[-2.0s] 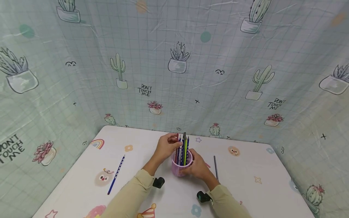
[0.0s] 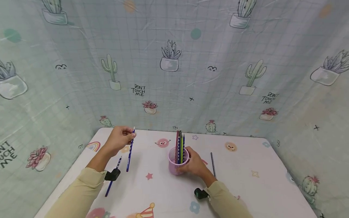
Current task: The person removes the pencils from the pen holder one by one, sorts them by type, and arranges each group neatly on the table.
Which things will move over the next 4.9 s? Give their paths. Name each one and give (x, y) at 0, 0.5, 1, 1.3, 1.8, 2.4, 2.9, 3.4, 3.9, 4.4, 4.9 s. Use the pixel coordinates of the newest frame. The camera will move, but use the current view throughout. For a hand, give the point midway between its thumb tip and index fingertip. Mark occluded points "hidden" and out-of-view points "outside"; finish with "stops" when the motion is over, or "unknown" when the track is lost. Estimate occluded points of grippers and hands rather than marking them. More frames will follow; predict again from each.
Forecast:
blue pencil with white dots: (130, 151) (121, 160) (116, 168) (115, 171) (115, 174) (114, 175) (113, 176) stops
left hand: (134, 135) (124, 145) (121, 154) (121, 156) (119, 158) (118, 161) (118, 163) (118, 163) (117, 160) (130, 155) (152, 156)

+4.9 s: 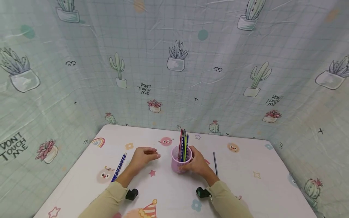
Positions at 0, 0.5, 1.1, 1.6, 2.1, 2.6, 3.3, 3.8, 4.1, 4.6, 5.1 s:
red striped pencil: (180, 147) (180, 147) (180, 147) (180, 147) (179, 146) (182, 134) (209, 136) (222, 147) (225, 152) (225, 161) (224, 167)
left hand: (157, 153) (174, 154) (181, 156) stops
right hand: (180, 159) (180, 159) (180, 158) (182, 134) (178, 129) (184, 114) (207, 115) (217, 124) (220, 129) (218, 140) (217, 146)

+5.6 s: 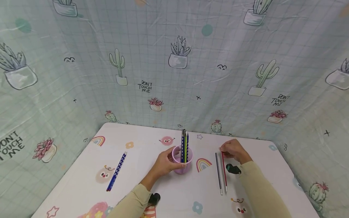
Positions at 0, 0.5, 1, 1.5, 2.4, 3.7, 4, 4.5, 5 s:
red striped pencil: (225, 171) (222, 174) (221, 173) (220, 173) (219, 174) (218, 167) stops
left hand: (182, 157) (182, 157) (182, 157) (182, 157) (182, 157) (182, 157) (183, 157) (181, 154) (184, 135)
right hand: (219, 150) (218, 153) (217, 154) (216, 155) (217, 152) (187, 159) (183, 160) stops

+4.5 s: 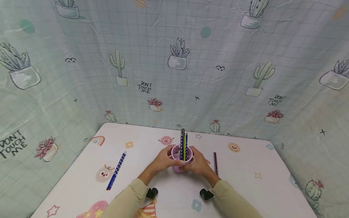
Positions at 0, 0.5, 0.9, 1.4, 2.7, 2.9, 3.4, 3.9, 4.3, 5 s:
neon yellow pencil: (184, 148) (184, 148) (183, 148) (182, 142) (136, 146) (131, 152) (122, 157) (120, 161) (120, 165) (119, 168)
left hand: (180, 153) (183, 134) (183, 131) (181, 121) (140, 125) (135, 131) (129, 138) (128, 143) (127, 147) (125, 151)

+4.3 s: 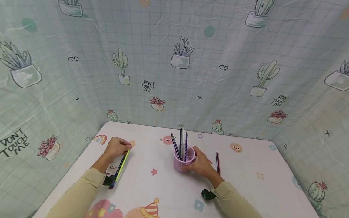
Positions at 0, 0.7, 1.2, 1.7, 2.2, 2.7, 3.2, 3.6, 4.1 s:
left hand: (129, 147) (127, 151) (127, 153) (125, 154) (125, 156) (125, 155) (143, 149) (162, 151) (176, 154)

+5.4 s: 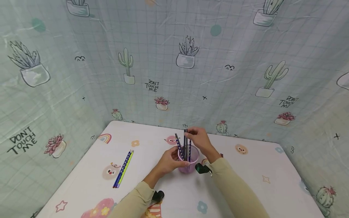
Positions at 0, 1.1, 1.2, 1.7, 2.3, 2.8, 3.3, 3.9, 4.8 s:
black striped pencil: (187, 147) (212, 128) (215, 129) (228, 138) (232, 151) (232, 157) (232, 165) (230, 172) (228, 174)
right hand: (184, 133) (212, 109) (215, 110) (226, 118) (228, 129) (227, 136) (228, 144) (226, 152) (223, 157)

